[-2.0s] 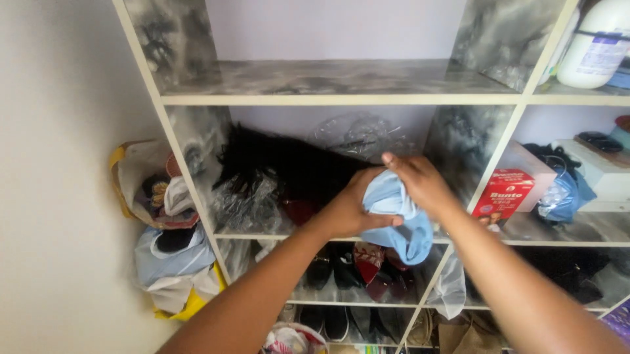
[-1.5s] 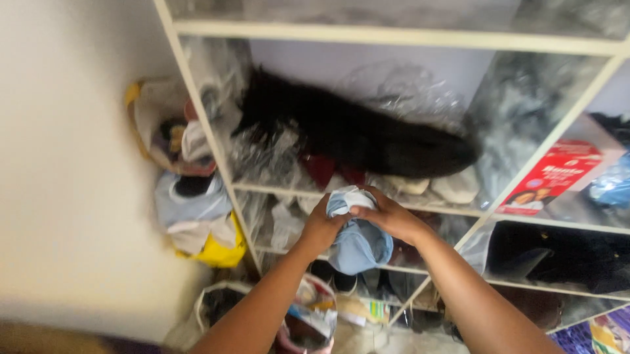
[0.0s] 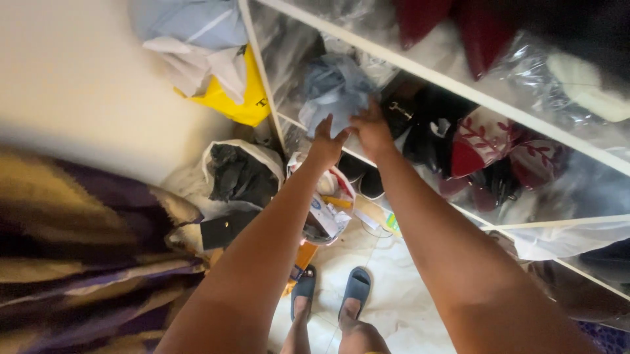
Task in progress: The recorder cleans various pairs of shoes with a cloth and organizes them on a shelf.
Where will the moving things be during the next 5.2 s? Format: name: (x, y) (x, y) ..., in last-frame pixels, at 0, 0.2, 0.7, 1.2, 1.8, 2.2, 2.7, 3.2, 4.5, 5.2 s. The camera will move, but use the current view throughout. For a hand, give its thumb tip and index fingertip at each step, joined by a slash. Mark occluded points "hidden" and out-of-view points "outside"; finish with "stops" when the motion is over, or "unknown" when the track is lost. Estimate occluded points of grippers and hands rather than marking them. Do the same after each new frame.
light blue cloth: (335, 93) (338, 102) (369, 123) stops
red leaf-strap heel: (480, 141) (480, 141) (471, 167) (473, 165) (493, 198) (480, 265) (518, 339) outside hidden hidden
red leaf-strap heel: (534, 160) (534, 160) (537, 180) (528, 188) (584, 253) (598, 348) outside hidden hidden hidden
left hand: (348, 130)/(328, 113) (356, 144)/(345, 129) (482, 172)/(486, 138) (496, 177)/(500, 151) (507, 275)/(508, 242) outside outside unknown
right hand: (352, 116)/(373, 94) (360, 141)/(368, 121) (508, 168)/(533, 145) (522, 177)/(527, 177) (544, 279)/(588, 277) outside outside unknown

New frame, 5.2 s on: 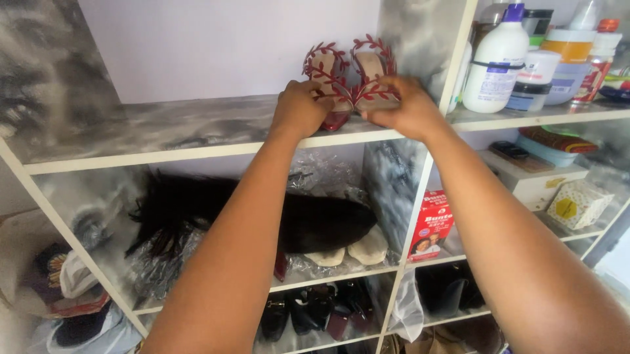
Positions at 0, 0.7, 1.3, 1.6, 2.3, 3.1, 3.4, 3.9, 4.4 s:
red leaf-strap heel: (328, 85) (332, 90) (334, 93) (332, 95) (323, 98) (157, 112) (147, 108) (137, 103) (133, 106)
red leaf-strap heel: (374, 81) (370, 83) (369, 84) (370, 85) (370, 86) (386, 81) (391, 75) (250, 82) (185, 96)
left hand: (331, 102)/(321, 92) (333, 115)/(327, 95) (331, 111)/(320, 101) (332, 113)/(316, 101) (343, 117)/(307, 103) (170, 132)/(138, 121) (168, 130)/(127, 105) (148, 123)/(126, 108) (147, 125)/(126, 113)
right hand: (369, 113)/(386, 81) (373, 118)/(375, 87) (374, 119)/(383, 88) (377, 120)/(380, 83) (366, 120)/(381, 87) (386, 115)/(400, 90) (392, 107)/(409, 80) (245, 124)/(254, 108) (177, 138)/(189, 102)

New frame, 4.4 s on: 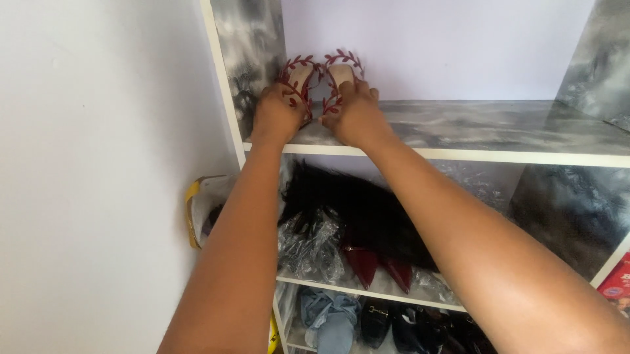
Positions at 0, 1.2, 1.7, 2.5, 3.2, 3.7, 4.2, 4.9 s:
black patent slingback heel: hidden hidden hidden (432, 321) (432, 321) (434, 320) (445, 327) outside
black patent slingback heel: hidden hidden hidden (489, 341) (489, 341) (470, 331) (499, 350) outside
left hand: (303, 105)/(289, 92) (308, 109)/(291, 90) (307, 110)/(285, 86) (355, 238)/(353, 215) (429, 340)/(418, 312) (416, 320)/(405, 301) (422, 325)/(415, 301) outside
right hand: (324, 120)/(341, 89) (323, 129)/(335, 97) (325, 130)/(337, 103) (426, 248)/(424, 241) (432, 337)/(432, 319) (436, 328)/(449, 301) (444, 336)/(457, 312) outside

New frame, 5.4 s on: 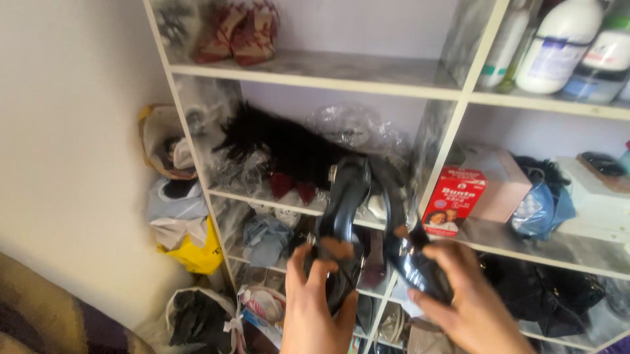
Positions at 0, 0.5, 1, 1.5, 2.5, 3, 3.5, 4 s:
black patent slingback heel: (340, 231) (333, 68) (323, 41) (321, 35) (344, 50) (348, 51) (351, 53) (345, 74)
black patent slingback heel: (408, 241) (393, 75) (369, 43) (369, 43) (386, 54) (391, 56) (389, 58) (389, 77)
left hand: (350, 298)/(333, 264) (356, 135)/(344, 105) (347, 84)/(332, 65) (363, 70)/(339, 59) (364, 70)/(353, 56) (359, 77)/(347, 53) (356, 70)/(350, 60) (353, 66)/(342, 56)
right hand: (407, 295)/(419, 256) (398, 143)/(417, 97) (382, 95)/(398, 60) (379, 84)/(403, 50) (394, 86)/(408, 55) (395, 84)/(412, 61) (395, 86)/(403, 64) (400, 78)/(412, 66)

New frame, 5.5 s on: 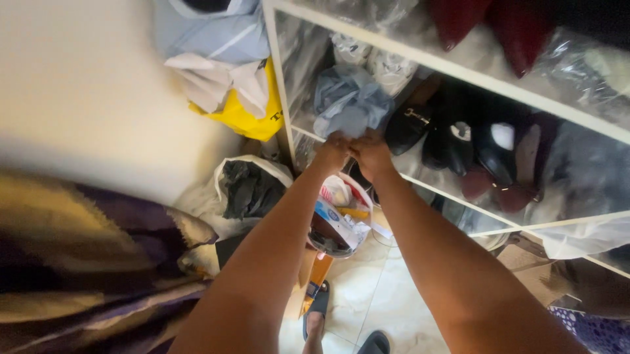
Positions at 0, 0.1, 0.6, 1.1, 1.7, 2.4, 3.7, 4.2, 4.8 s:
light blue cloth: (349, 103) (350, 108) (383, 215) outside hidden hidden hidden hidden hidden
left hand: (344, 144)/(341, 141) (337, 130)/(325, 130) (365, 153)/(389, 163) outside unknown
right hand: (349, 152)/(351, 143) (355, 142)/(355, 133) (415, 183)/(422, 163) outside unknown

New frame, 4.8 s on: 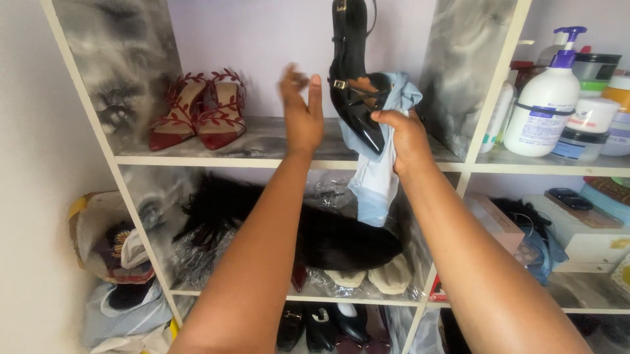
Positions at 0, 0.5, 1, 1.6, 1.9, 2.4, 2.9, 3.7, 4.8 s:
light blue cloth: (382, 157) (355, 142) (320, 117) (310, 85) (314, 103) (391, 102) (369, 91) (417, 126) (418, 127)
black patent slingback heel: (352, 84) (315, 83) (301, 53) (306, 51) (282, 47) (311, 84) (333, 97) (343, 128) (327, 117)
left hand: (318, 75)/(292, 64) (291, 70)/(297, 55) (286, 73)/(296, 66) (291, 87)/(307, 85) (284, 82)/(292, 67) (275, 76)/(305, 76) (303, 78)/(335, 86) (317, 120)/(326, 103) (378, 108)/(381, 109)
right hand: (375, 114)/(375, 95) (334, 119)/(350, 97) (326, 150)/(309, 127) (302, 81)/(284, 56) (323, 141)/(304, 112) (393, 68)/(404, 40) (363, 48)/(379, 28) (410, 117)/(420, 88) (422, 116)/(439, 87)

